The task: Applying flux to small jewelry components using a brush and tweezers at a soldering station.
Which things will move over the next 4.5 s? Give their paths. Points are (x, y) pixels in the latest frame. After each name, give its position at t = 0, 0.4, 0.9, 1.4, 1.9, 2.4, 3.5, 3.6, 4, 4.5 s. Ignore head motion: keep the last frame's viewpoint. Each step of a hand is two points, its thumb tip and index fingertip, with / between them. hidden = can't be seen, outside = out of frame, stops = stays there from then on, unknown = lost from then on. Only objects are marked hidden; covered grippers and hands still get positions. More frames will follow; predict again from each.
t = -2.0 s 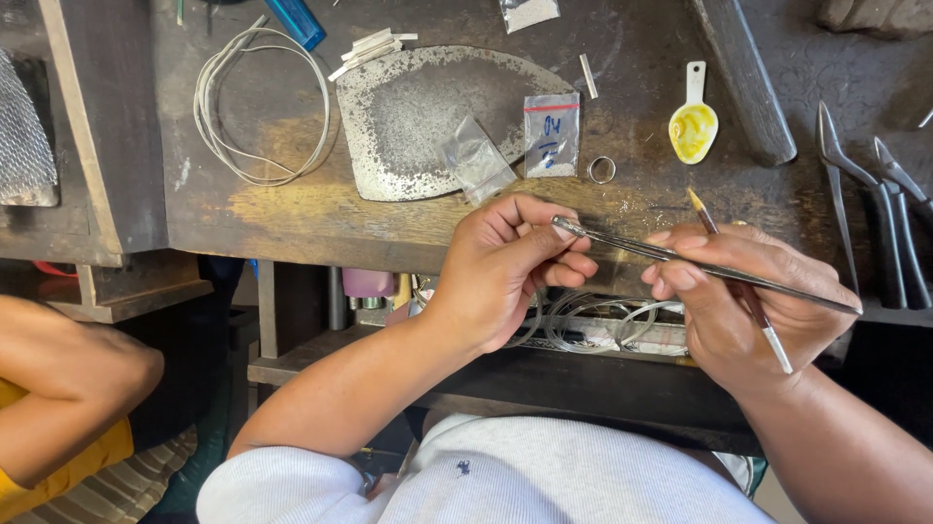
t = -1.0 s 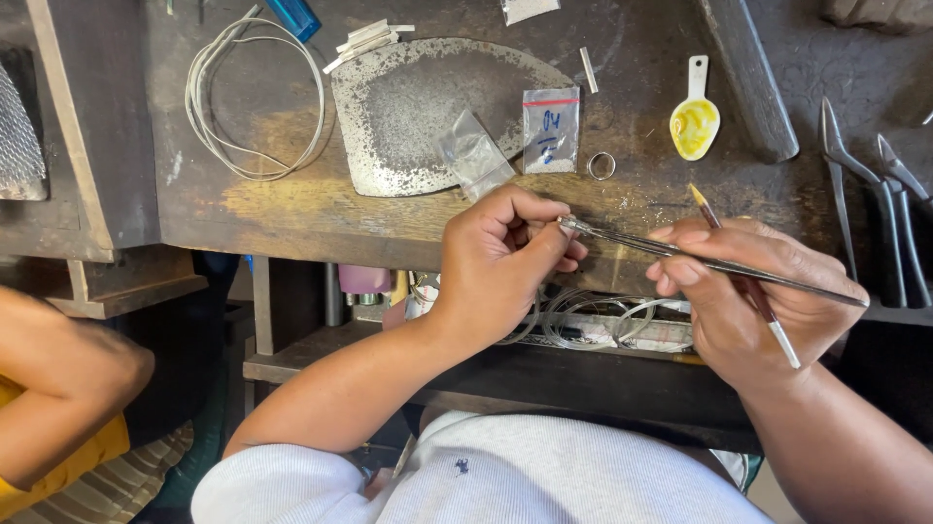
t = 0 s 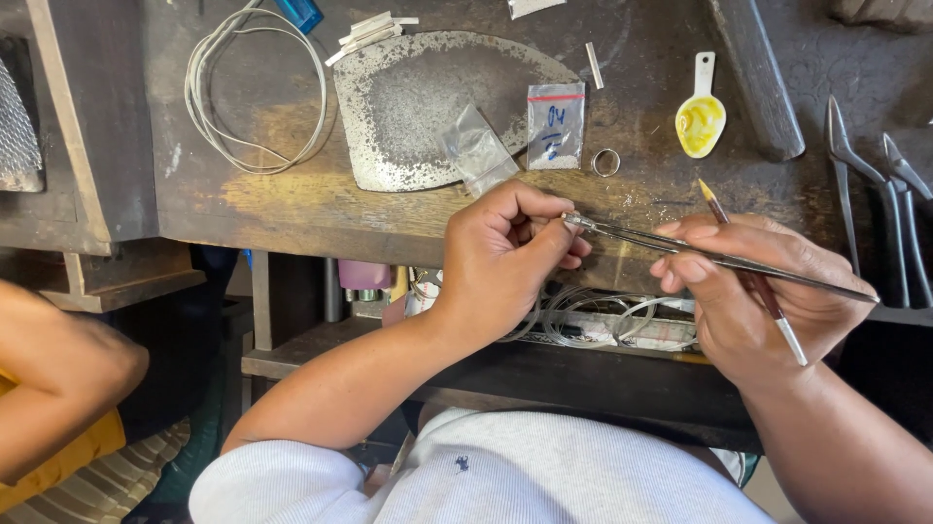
long metal tweezers: (729, 261) (743, 253) (734, 255) (729, 243) (718, 246) (760, 200) (694, 225) stops
thin flux brush: (754, 272) (773, 267) (762, 268) (751, 254) (736, 255) (772, 218) (724, 233) stops
right hand: (672, 253)/(691, 235) (704, 245)/(712, 230) (692, 251)/(701, 237) (682, 237)/(685, 222) (661, 240)/(676, 226) (702, 184)/(713, 177) (688, 236)/(664, 209) stops

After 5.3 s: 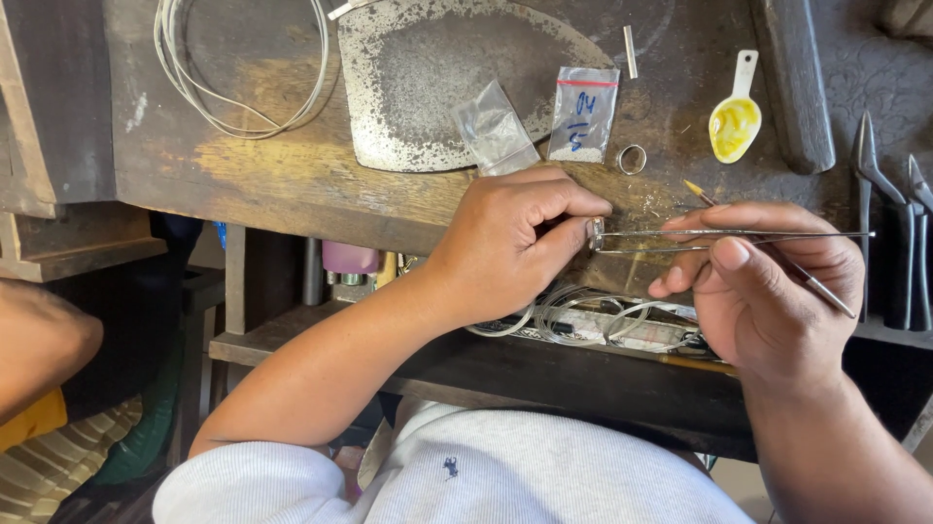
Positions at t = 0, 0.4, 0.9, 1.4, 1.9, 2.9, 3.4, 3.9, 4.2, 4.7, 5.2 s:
silver ring with setting: (596, 233) (596, 232) (596, 234) (595, 233) (597, 234) (598, 238) (614, 224) (614, 223) (613, 222) (615, 216) (616, 215)
long metal tweezers: (736, 237) (740, 238) (739, 238) (738, 241) (824, 225) (747, 247) (823, 233) (791, 248) (750, 270) (834, 197) (836, 198)
thin flux brush: (770, 249) (775, 249) (775, 251) (771, 254) (843, 244) (780, 262) (832, 253) (824, 266) (773, 273) (848, 216) (851, 215)
right hand: (729, 252)/(706, 220) (736, 251)/(709, 222) (737, 254)/(715, 219) (728, 258)/(709, 223) (822, 240)/(783, 202) (716, 269)/(709, 231) (766, 226)/(768, 218) (747, 222)/(766, 225) (721, 232)/(727, 237) (779, 187)/(784, 180) (781, 187)/(793, 176)

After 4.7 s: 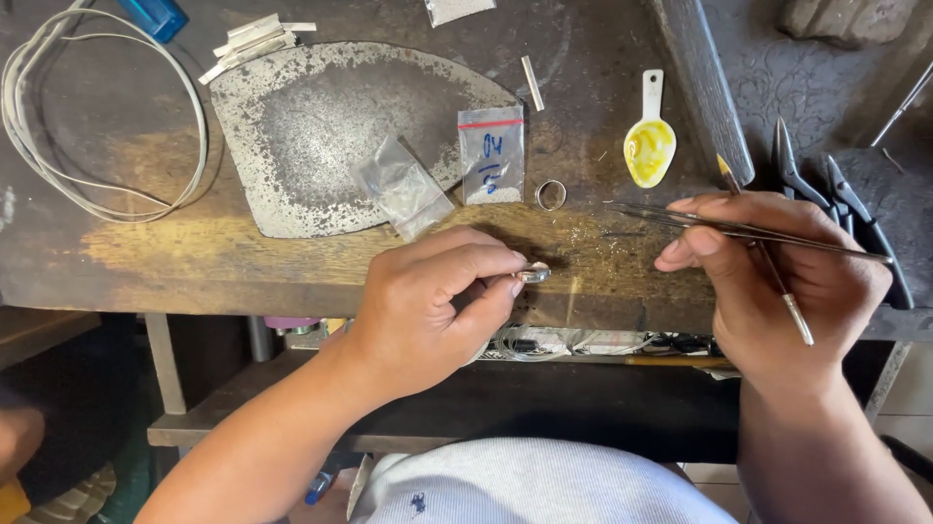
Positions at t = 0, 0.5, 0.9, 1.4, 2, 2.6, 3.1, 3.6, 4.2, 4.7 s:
long metal tweezers: (751, 233) (753, 233) (752, 243) (693, 292) (685, 298) (690, 302) (687, 306) (748, 274) (729, 285) (695, 300)
thin flux brush: (765, 252) (769, 252) (769, 260) (725, 310) (712, 313) (718, 317) (712, 320) (768, 293) (756, 302) (727, 317)
left hand: (514, 271)/(519, 267) (514, 273)/(519, 267) (516, 274)/(521, 268) (517, 286)/(526, 281) (518, 288)/(526, 282) (518, 288)/(526, 282) (520, 285)/(528, 282) (516, 286)/(524, 280) (515, 297)/(531, 288) (513, 288)/(526, 284)
right hand: (696, 224)/(701, 214) (699, 224)/(709, 211) (702, 227)/(706, 223) (665, 308)/(656, 283) (646, 309)/(644, 282) (657, 313)/(655, 289) (649, 316)/(649, 297) (708, 281)/(701, 258) (701, 296)/(699, 270) (666, 311)/(659, 287)

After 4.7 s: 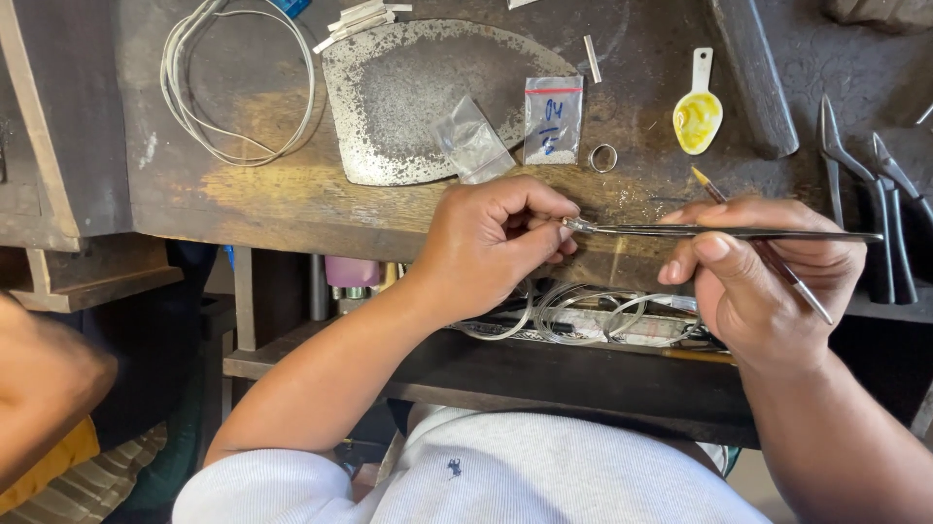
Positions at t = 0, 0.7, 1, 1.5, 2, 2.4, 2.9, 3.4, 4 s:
silver ring with setting: (573, 224) (574, 224) (573, 224) (573, 223) (573, 221) (573, 221) (570, 203) stops
left hand: (564, 227)/(576, 221) (566, 225)/(575, 223) (568, 224)/(577, 225) (567, 225)/(576, 223) (569, 225)/(574, 219) (569, 225)/(574, 219) (572, 217)/(571, 203) stops
right hand: (705, 241)/(699, 224) (699, 241)/(693, 227) (700, 240)/(696, 227) (711, 241)/(705, 224) (709, 241)/(705, 224) (716, 245)/(714, 225) (719, 232)/(712, 207) (710, 226)/(699, 201) (710, 226)/(699, 201)

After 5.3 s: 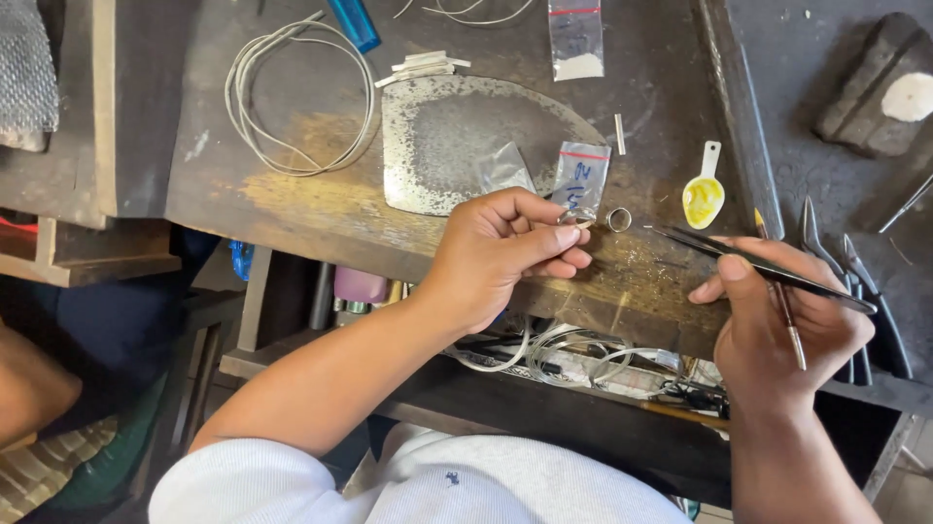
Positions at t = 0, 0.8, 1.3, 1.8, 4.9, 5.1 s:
silver ring with setting: (577, 218) (580, 217) (585, 214) (598, 238) (585, 237) (582, 240)
long metal tweezers: (765, 268) (768, 269) (785, 279) (889, 273) (858, 272) (858, 272)
thin flux brush: (781, 294) (787, 296) (800, 304) (870, 342) hidden (770, 334)
left hand: (572, 236)/(567, 223) (575, 235)/(577, 226) (573, 239)/(583, 226) (587, 270)/(595, 253) (578, 260)/(583, 243) (579, 254)/(586, 240)
right hand: (729, 262)/(739, 248) (734, 254)/(739, 246) (782, 270)/(744, 263) (878, 288)/(876, 257) (931, 412)/(866, 374) (784, 333)/(736, 295)

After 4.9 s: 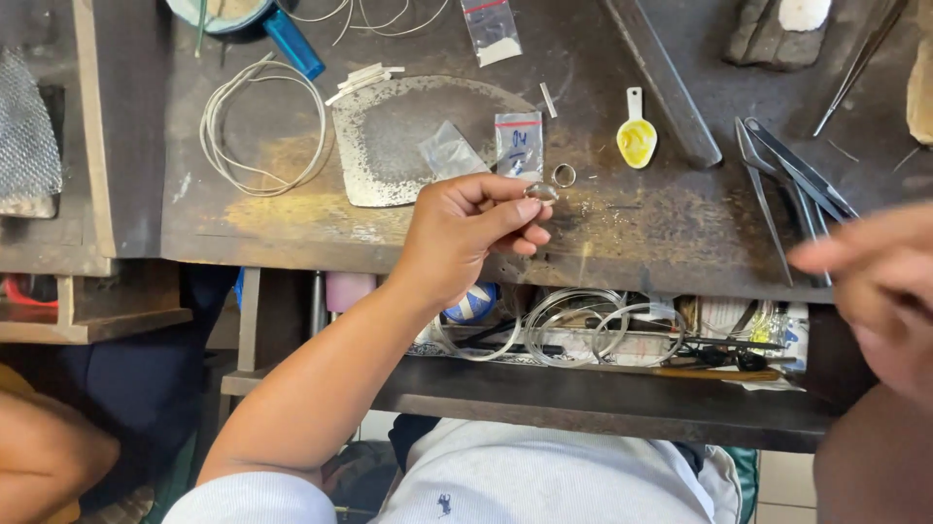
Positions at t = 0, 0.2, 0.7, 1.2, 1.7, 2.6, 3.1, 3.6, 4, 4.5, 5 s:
silver ring with setting: (541, 192) (537, 192) (499, 92) (547, 57) stops
thin flux brush: hidden (720, 231) (692, 291) (692, 297) (698, 289) (693, 277) (698, 271) (698, 270) (698, 271) (686, 276) (716, 260)
plain silver ring: (563, 175) (563, 175) (563, 175) (563, 175) (563, 175) (551, 216) (528, 232) stops
small clear unlabeled plastic bag: (452, 151) (452, 151) (452, 151) (452, 151) (452, 151) (452, 151) (459, 162) (455, 155) (427, 156) (415, 193) (420, 166)
left hand: (531, 206)/(535, 193) (529, 199)/(534, 186) (494, 73)/(514, 63) (518, 39)/(526, 52) (524, 43)/(526, 30) (560, 221)/(566, 197) (454, 170)/(446, 150) (459, 175)/(456, 171) (389, 152)/(399, 154) (421, 171)/(405, 184) (459, 172)/(419, 144)
right hand: (884, 262)/(822, 248) (731, 225)/(681, 203) (703, 261)/(666, 237) (720, 278)/(665, 238) (722, 256)/(672, 233) (720, 249)/(672, 231) (728, 258)/(669, 229) (719, 248)/(661, 227) (711, 253)/(661, 230) (712, 264)/(661, 234) (748, 242)/(708, 212)

